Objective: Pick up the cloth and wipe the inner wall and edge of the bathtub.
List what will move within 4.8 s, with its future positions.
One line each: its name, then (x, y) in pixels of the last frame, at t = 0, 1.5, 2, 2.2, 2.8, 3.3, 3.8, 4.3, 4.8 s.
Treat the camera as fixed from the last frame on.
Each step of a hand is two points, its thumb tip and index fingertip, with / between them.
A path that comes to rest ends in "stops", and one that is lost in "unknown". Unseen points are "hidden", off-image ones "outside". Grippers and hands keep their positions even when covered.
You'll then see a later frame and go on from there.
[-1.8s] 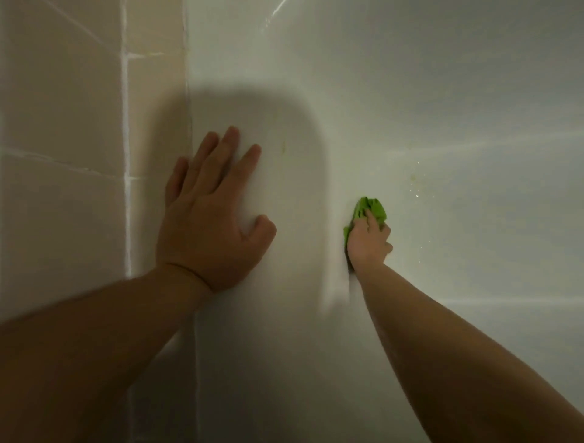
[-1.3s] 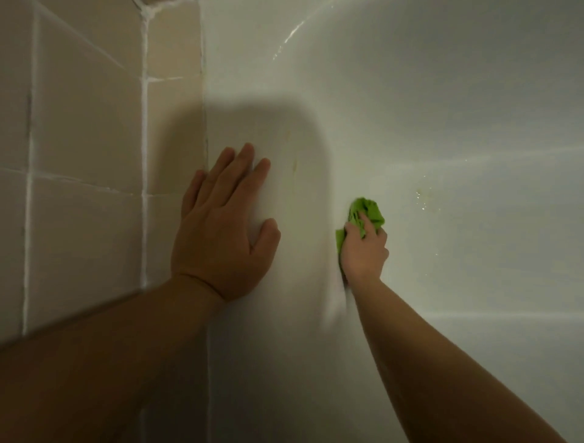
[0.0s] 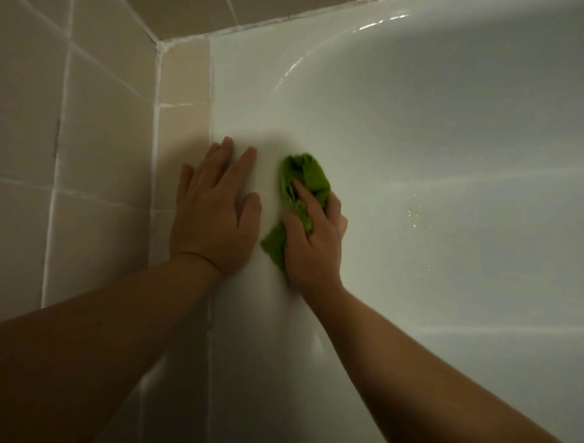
green cleaning cloth: (301, 192) (295, 234) (324, 182) (348, 204) (368, 194) (344, 161) (334, 129) (337, 101) (327, 78)
left hand: (251, 194)/(247, 146) (254, 174)/(253, 128) (262, 164)/(258, 113) (265, 150)/(263, 97) (270, 130)/(266, 78) (259, 116)/(264, 73) (252, 105)/(262, 68) (255, 98)/(249, 57) (246, 87)/(234, 47)
right hand: (292, 213)/(295, 179) (283, 241)/(294, 205) (315, 184)/(331, 158) (341, 205)/(353, 190) (360, 193)/(375, 187) (334, 162)/(352, 142) (323, 133)/(351, 105) (322, 99)/(358, 74) (309, 87)/(338, 50)

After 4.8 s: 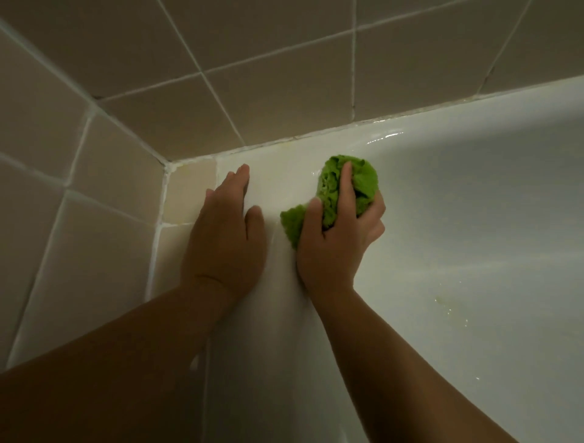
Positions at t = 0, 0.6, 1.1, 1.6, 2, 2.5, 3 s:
green cleaning cloth: (337, 191) (272, 177) (305, 161) (337, 155) (396, 142) (380, 168) (403, 178)
left hand: (252, 206)/(240, 167) (223, 238)/(206, 194) (221, 236)/(207, 196) (251, 218)/(235, 190) (284, 192)/(275, 161) (299, 176)/(293, 145) (317, 176)/(320, 146)
right hand: (319, 200)/(346, 164) (259, 191)/(261, 168) (294, 177)/(296, 160) (324, 176)/(326, 158) (374, 157)/(378, 146) (332, 205)/(392, 135) (369, 169)/(444, 154)

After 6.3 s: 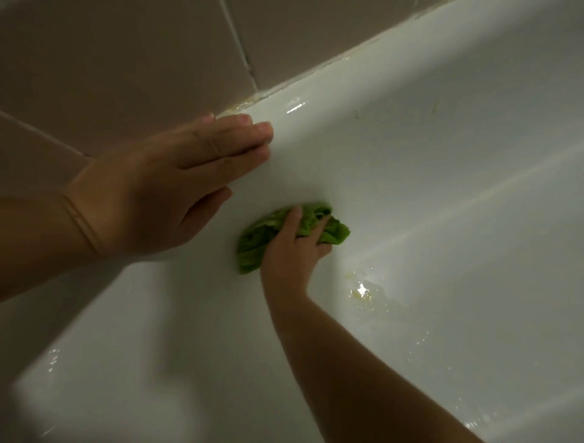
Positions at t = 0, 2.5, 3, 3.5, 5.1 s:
green cleaning cloth: hidden (361, 210) (369, 195) (379, 176) (414, 177)

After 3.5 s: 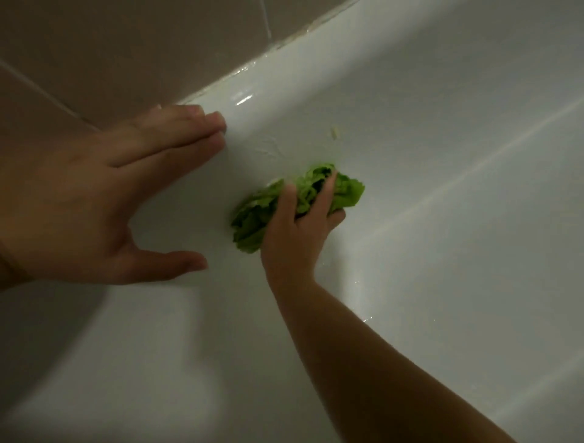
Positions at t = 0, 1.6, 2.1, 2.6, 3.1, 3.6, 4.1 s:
green cleaning cloth: (297, 203) (337, 198) (329, 223) (355, 166) (444, 44) (472, 51) (410, 159)
left hand: (222, 261)/(231, 145) (265, 217)/(280, 98) unknown
right hand: (290, 187)/(333, 171) (331, 188)/(368, 175) (323, 204)/(358, 204) (345, 142)/(383, 135) (431, 19)/(485, 4) (475, 20)/(509, 14) (422, 131)/(432, 142)

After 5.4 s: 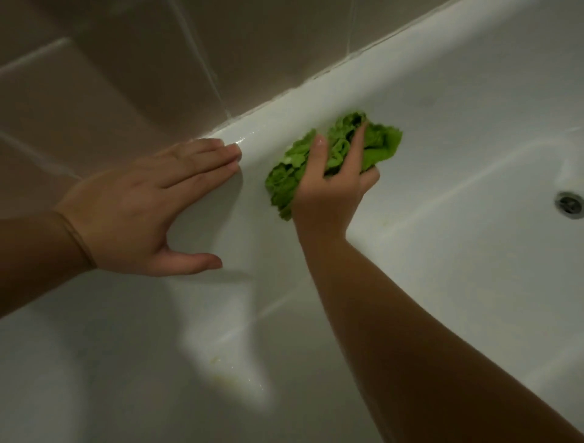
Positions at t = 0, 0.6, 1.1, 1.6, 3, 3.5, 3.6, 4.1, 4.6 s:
green cleaning cloth: (330, 158) (309, 175) (341, 145) (373, 146) (367, 218) hidden hidden hidden (423, 111)
left hand: (223, 250)/(230, 155) (230, 242)/(234, 147) (255, 228)/(260, 135) (287, 202)/(290, 118) (314, 193)/(318, 112) unknown
right hand: (319, 141)/(362, 129) (298, 156)/(348, 142) (315, 138)/(369, 115) (354, 135)/(399, 121) (365, 209)/(387, 200) unknown

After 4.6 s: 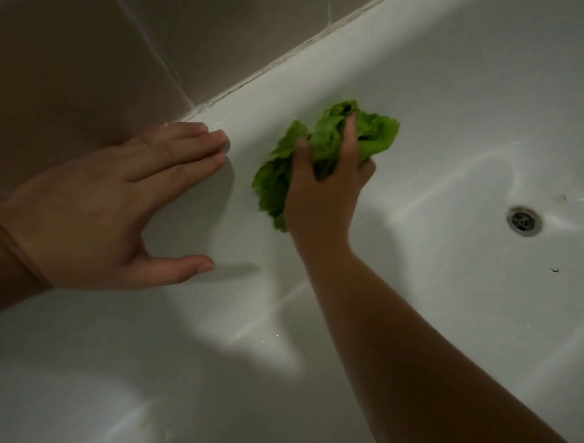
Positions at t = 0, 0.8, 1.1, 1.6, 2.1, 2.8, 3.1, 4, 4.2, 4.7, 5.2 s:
green cleaning cloth: (322, 155) (341, 141) (336, 164) (346, 146) (346, 165) (325, 220) (368, 208) (439, 81) (402, 102) (426, 96) (441, 91)
left hand: (215, 253)/(216, 147) (270, 218)/(264, 100) (276, 211)/(269, 99) (287, 204)/(280, 93) (301, 190)/(294, 83) (316, 180)/(308, 75) (322, 176)/(315, 72) (353, 161)/(347, 56) (368, 150)/(362, 44) (396, 130)/(391, 28) (410, 121)/(411, 15)
right hand: (302, 145)/(353, 117) (326, 121)/(374, 105) (332, 138)/(369, 130) (331, 113)/(363, 108) (344, 146)/(378, 135) (334, 195)/(341, 206) (362, 192)/(386, 189) (409, 64)/(464, 46) (370, 94)/(426, 62) (399, 86)/(449, 60) (429, 74)/(466, 62)

